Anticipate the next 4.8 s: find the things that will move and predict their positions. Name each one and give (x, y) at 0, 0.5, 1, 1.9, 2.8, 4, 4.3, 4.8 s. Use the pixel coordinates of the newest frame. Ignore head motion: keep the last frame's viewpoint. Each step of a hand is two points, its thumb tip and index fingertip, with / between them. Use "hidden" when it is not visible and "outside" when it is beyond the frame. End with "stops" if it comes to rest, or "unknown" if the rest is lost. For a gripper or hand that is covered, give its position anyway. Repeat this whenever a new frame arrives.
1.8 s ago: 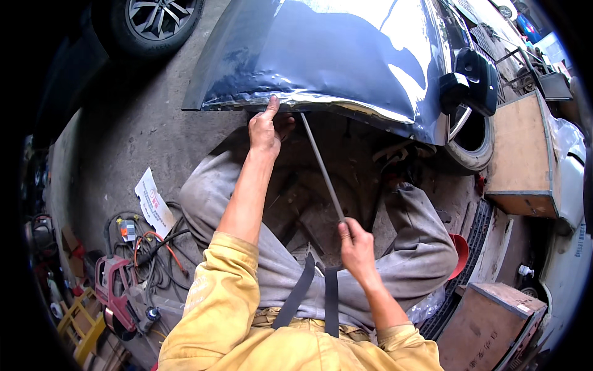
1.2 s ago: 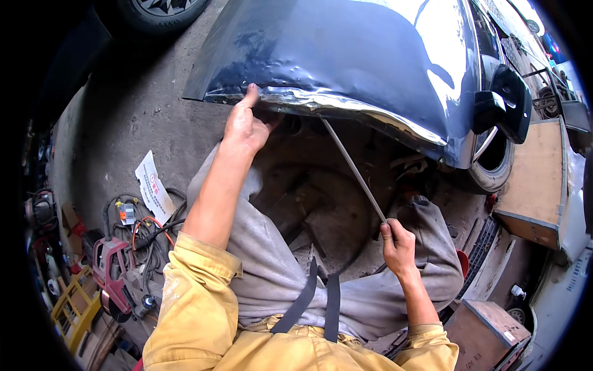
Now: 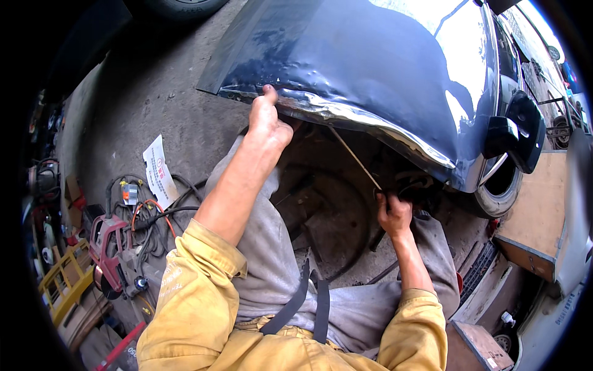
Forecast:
long metal screwdriver: (361, 166) (367, 167) (362, 164) (362, 157) (365, 160) (351, 209) (366, 214) (348, 198)
left hand: (270, 83)/(281, 85) (266, 81)/(279, 81) (274, 84)/(290, 85) (269, 86)/(286, 87) (273, 84)/(286, 84) (271, 88)/(286, 91) (288, 89)/(305, 90) (304, 90)/(318, 94)
right hand: (379, 195)/(384, 197) (387, 197)/(396, 208) (383, 199)/(391, 210) (381, 185)/(390, 196) (385, 190)/(395, 201) (358, 234)/(361, 242) (365, 237)/(363, 243) (348, 245)/(348, 256)

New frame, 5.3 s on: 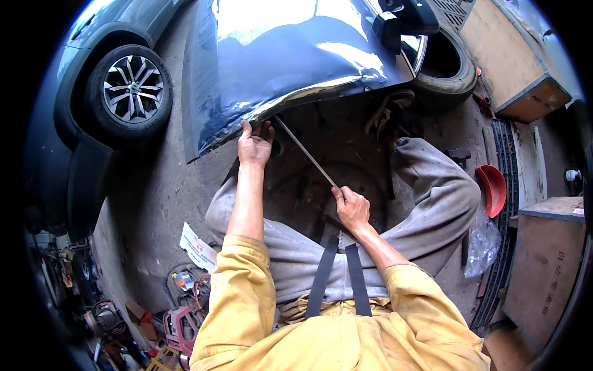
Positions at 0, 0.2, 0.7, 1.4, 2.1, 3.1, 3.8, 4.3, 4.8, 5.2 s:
long metal screwdriver: (313, 161) (312, 163) (296, 180) (297, 184) (295, 184) (282, 177) (303, 169) (314, 151) (303, 166) (307, 162)
left hand: (241, 120)/(253, 117) (241, 120)/(253, 119) (239, 114)/(250, 118) (237, 120)/(239, 108) (234, 112)/(231, 100) (242, 119)/(243, 111) (246, 121)/(251, 111) stops
right hand: (334, 187)/(343, 197) (334, 192)/(344, 206) (313, 217)/(312, 222) (309, 218)/(309, 218) (288, 222)/(280, 223) (289, 215)/(287, 230) (322, 205)/(319, 218) (334, 173)/(341, 178) (317, 203)/(318, 212) (322, 194)/(328, 198)

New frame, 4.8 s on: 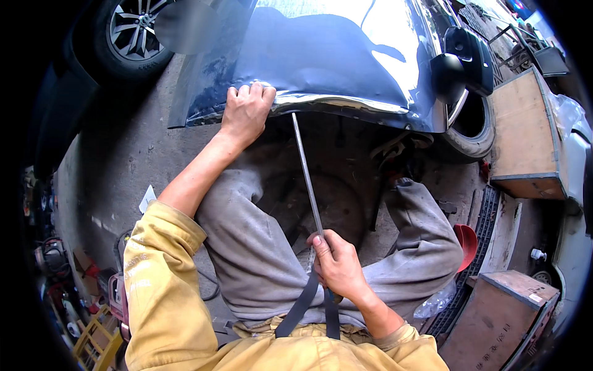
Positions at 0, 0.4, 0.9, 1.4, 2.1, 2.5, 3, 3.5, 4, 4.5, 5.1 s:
long metal screwdriver: (310, 188) (309, 177) (308, 165) (325, 171) (321, 165) (319, 159) (323, 164) (315, 164) (322, 155) (311, 158) (309, 156)
left hand: (258, 102)/(265, 95) (255, 107)/(265, 98) (255, 111)/(268, 95) (252, 110)/(262, 91) (243, 113)/(259, 74) (246, 109)/(260, 73) (247, 106)/(255, 73) (243, 117)/(254, 78) (253, 106)/(259, 72) (239, 111)/(231, 79) (236, 118)/(233, 81)
right hand: (315, 237)/(312, 244) (316, 218)/(320, 223) (314, 194)/(319, 200) (338, 208)/(350, 220) (337, 195)/(345, 201) (334, 191)/(343, 198) (342, 198)/(353, 209) (328, 189)/(337, 195) (336, 186)/(345, 193) (328, 188)/(338, 195) (324, 180)/(333, 187)

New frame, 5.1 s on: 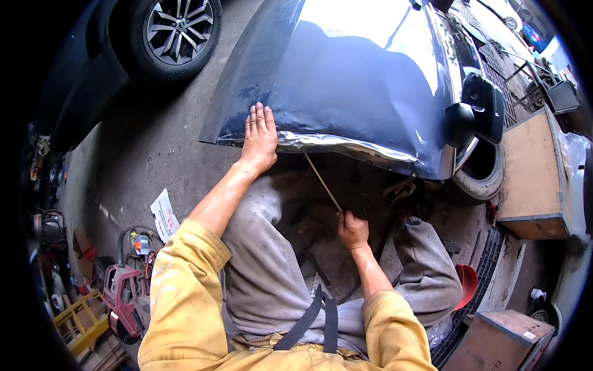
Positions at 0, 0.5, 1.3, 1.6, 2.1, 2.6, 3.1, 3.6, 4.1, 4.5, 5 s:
long metal screwdriver: (326, 188) (328, 189) (342, 193) (345, 188) (348, 187) (340, 183) (334, 199) (336, 189) (341, 218) (364, 237) (341, 248)
left hand: (264, 143)/(266, 107) (279, 137)/(280, 110) (286, 154)/(284, 141) (255, 137)/(263, 139) (259, 129)/(264, 132) (263, 128)/(266, 130) (267, 131)/(274, 138) (281, 134)/(291, 142) (270, 126)/(275, 125) (273, 124)/(282, 124) (274, 125)/(280, 127)
right hand: (338, 212)/(345, 220) (331, 223)/(338, 232) (359, 229)/(367, 235) (366, 216)/(374, 223) (372, 209)/(383, 216) (363, 198)/(367, 200) (350, 228)/(356, 237) (350, 213)/(358, 222) (360, 251)/(366, 259) (365, 252)/(367, 251) (376, 250)/(383, 250)

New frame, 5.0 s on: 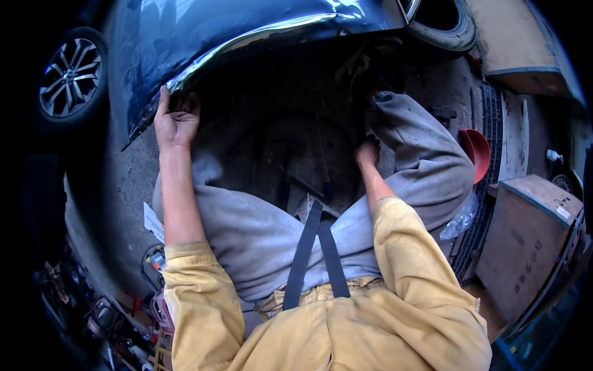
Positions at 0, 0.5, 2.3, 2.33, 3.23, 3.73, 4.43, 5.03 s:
long metal screwdriver: (323, 156) (330, 137) stops
dark hammer: hidden hidden (308, 155) (308, 155) (322, 159) (318, 153) (313, 155) (311, 155)
left hand: (162, 90)/(171, 87) (160, 97)/(170, 89) (193, 83)/(199, 75) (194, 83)/(200, 75) (206, 69)/(211, 64) (205, 76)/(210, 72) (181, 98)/(189, 86) (185, 93)/(195, 87)
right hand: (362, 143)/(369, 139) (323, 159)/(325, 150) (319, 177)/(311, 171) (319, 177)/(311, 171) (326, 171)/(320, 164) (326, 175)/(323, 165) (322, 180)/(316, 172) (322, 178)/(315, 173)

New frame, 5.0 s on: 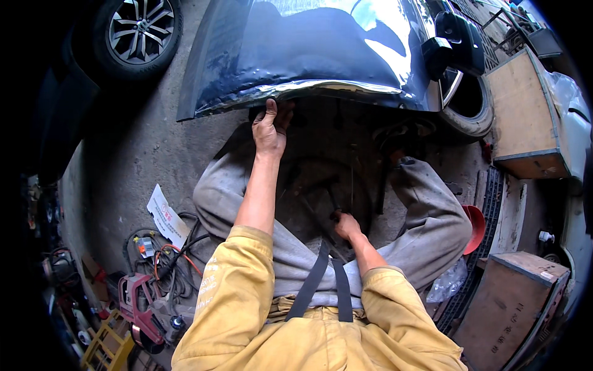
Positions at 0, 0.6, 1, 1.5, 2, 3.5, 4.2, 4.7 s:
dark hammer: (334, 199) (333, 201) (333, 200) (335, 200) (331, 200) (329, 199) (330, 205) (315, 220)
left hand: (269, 100)/(277, 101) (260, 96)/(266, 93) (259, 93)/(267, 93) (262, 101)/(271, 98) (297, 73)/(293, 65) (284, 84)/(298, 86) (289, 87)/(293, 97) (289, 91)/(289, 100)
right hand: (337, 222)/(331, 216) (337, 223)/(331, 216) (338, 222)/(332, 216) (338, 223)/(333, 217) (335, 224)/(329, 217) (333, 224)/(327, 218) (338, 223)/(335, 217) (325, 231)/(325, 228)

